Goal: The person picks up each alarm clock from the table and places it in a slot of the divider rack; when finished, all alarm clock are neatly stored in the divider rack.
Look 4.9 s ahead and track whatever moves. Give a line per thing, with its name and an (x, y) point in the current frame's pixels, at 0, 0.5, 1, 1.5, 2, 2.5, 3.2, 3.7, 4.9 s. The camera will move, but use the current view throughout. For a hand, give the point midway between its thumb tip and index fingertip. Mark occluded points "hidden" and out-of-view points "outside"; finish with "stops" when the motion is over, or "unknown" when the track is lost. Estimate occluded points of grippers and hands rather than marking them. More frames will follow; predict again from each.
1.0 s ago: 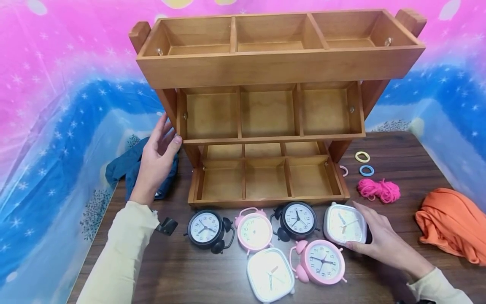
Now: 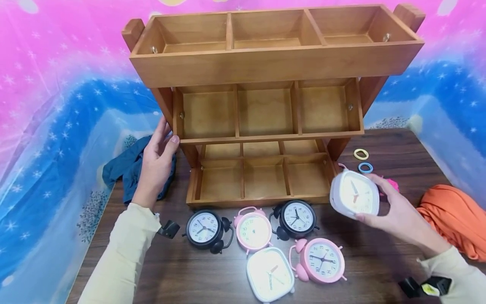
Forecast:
white square alarm clock: (355, 195) (319, 175) (307, 174) stops
pink twin-bell alarm clock: (322, 260) (322, 260) (322, 260) (322, 260) (322, 260) (322, 260) (327, 258) (305, 194) (264, 177)
right hand: (348, 193) (313, 172) (301, 172) (311, 171) (319, 213) (313, 248) (317, 252) (297, 193) (259, 174)

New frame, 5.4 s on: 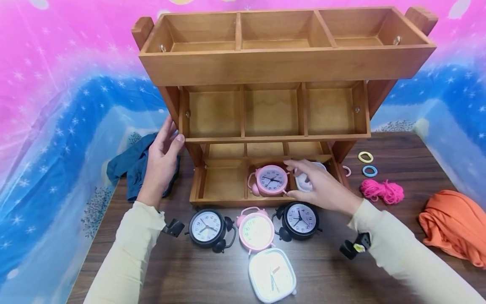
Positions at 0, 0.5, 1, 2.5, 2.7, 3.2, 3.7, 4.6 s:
black twin-bell alarm clock: (300, 220) (300, 220) (300, 219) (299, 203) (275, 187) (231, 174) (221, 180) (228, 182)
right hand: (280, 178) (299, 208) (297, 215) (294, 201) (272, 188) (229, 173) (220, 177) (257, 192)

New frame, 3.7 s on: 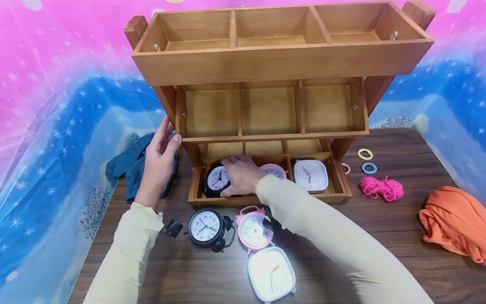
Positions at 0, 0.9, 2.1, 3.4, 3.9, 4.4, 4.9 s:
white square alarm clock: (272, 274) (272, 274) (271, 274) (327, 146) (346, 103) (330, 106) (333, 106)
right hand: (218, 177) (255, 191) (267, 265) (326, 154) (338, 108) (328, 109) (345, 127)

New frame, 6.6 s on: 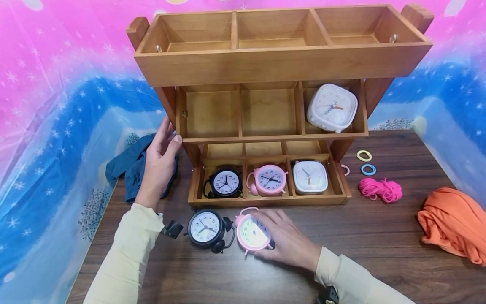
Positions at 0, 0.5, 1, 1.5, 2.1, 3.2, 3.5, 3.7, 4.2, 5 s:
pink twin-bell alarm clock: (253, 231) (254, 231) (269, 174) (279, 116) (269, 107) (268, 114) stops
right hand: (247, 229) (248, 232) (263, 180) (273, 124) (262, 115) (254, 150) (224, 196) (214, 218) (207, 233) (210, 230)

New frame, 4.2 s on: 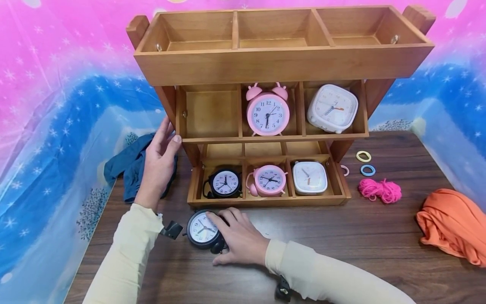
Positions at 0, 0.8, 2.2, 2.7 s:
black twin-bell alarm clock: (205, 229) (206, 230) (200, 109) (204, 118)
right hand: (207, 233) (209, 230) (202, 119) (212, 120)

